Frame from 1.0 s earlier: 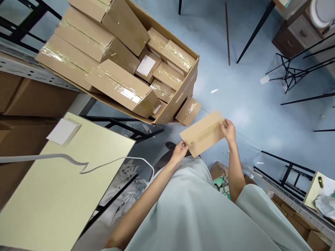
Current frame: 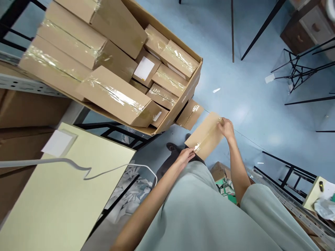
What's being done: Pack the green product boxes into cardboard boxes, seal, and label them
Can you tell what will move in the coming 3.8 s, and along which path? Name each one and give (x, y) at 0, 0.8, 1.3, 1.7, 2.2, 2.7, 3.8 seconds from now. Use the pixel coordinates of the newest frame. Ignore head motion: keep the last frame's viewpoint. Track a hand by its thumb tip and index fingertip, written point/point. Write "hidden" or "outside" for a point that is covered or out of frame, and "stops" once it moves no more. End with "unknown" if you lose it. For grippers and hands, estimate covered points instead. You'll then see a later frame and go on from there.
sealed brown cardboard box: (206, 135) (202, 120) (199, 123) (199, 123) hidden hidden hidden
right hand: (218, 123)/(220, 119) (203, 119)/(206, 117) (180, 139)/(184, 138) (85, 229)/(106, 197) outside outside outside

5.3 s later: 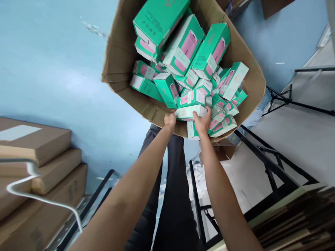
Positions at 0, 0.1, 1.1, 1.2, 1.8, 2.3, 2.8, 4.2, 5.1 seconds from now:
green and pink product box: (191, 112) (192, 114) outside outside outside outside outside outside outside
right hand: (194, 111)/(205, 106) (199, 113)/(208, 109) outside outside outside outside outside outside outside

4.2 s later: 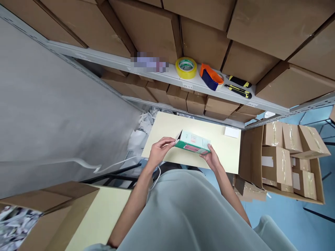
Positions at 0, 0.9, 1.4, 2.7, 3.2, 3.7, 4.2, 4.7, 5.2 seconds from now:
green and pink product box: (193, 143) (176, 140) (172, 141) (179, 134) (181, 138) (180, 135) (176, 132) (175, 136) (177, 134)
left hand: (174, 142)/(174, 141) (163, 134)/(163, 129) (170, 127)/(172, 125) (173, 151)/(169, 143) (170, 151)/(175, 145) (172, 148)/(172, 141) (174, 148)/(170, 139) (166, 150)/(172, 142) (174, 148)/(170, 138)
right hand: (208, 144)/(205, 143) (190, 144)/(185, 147) (169, 141)/(184, 127) (182, 125)/(193, 118) (185, 124)/(189, 122) (183, 125)/(192, 118) (177, 126)/(190, 116) (175, 127)/(185, 116) (175, 127)/(188, 117)

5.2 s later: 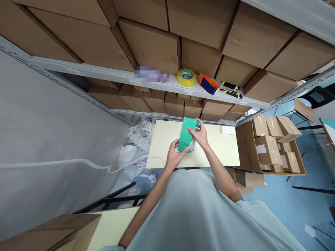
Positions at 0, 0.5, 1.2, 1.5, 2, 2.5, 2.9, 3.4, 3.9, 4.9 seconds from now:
green and pink product box: (188, 135) (186, 134) (188, 133) (192, 134) (187, 133) (189, 137) (191, 135) (182, 147) (182, 134) (161, 133)
left hand: (188, 147)/(180, 140) (187, 146)/(181, 141) (188, 147)/(182, 140) (187, 146)/(182, 140) (188, 148)/(179, 141) (185, 151)/(183, 145) (179, 145)/(179, 145) (171, 132)/(181, 136) (171, 140)/(174, 142) (158, 142)/(157, 141)
right hand: (188, 128)/(195, 118) (188, 128)/(196, 117) (191, 126)/(196, 118) (193, 126)/(198, 120) (190, 128)/(199, 118) (191, 131)/(195, 122) (192, 130)/(197, 121) (180, 161)/(178, 153) (181, 133)/(184, 125) (156, 125)/(163, 120)

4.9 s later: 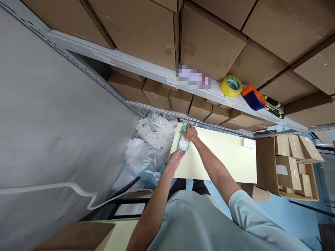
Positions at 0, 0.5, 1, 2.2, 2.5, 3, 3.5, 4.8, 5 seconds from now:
left hand: (182, 149)/(181, 148) (171, 157)/(170, 154) (162, 200)/(155, 197) outside unknown
right hand: (181, 130)/(187, 124) (199, 151)/(204, 144) (199, 194)/(193, 181) outside outside unknown

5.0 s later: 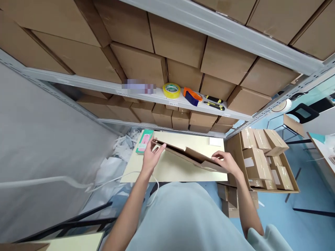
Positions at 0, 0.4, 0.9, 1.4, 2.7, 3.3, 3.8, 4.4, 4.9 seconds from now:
folding cardboard box with white label: (188, 156) (182, 154) (187, 149) (181, 144) (187, 146) (184, 147) (177, 148) (175, 148) (177, 150)
left hand: (165, 144)/(155, 136) (164, 145)/(166, 138) (168, 139)/(167, 141) (153, 143)/(151, 146) (176, 150)/(175, 129) (169, 146)/(169, 145) (166, 149)/(167, 147) (166, 150)/(168, 147) (183, 114)/(182, 115)
right hand: (212, 157)/(213, 159) (211, 161)/(213, 163) (210, 165)/(211, 169) (216, 159)/(213, 156) (203, 152)/(214, 135) (207, 151)/(207, 152) (205, 151)/(206, 152) (204, 151)/(205, 151) (193, 103)/(194, 98)

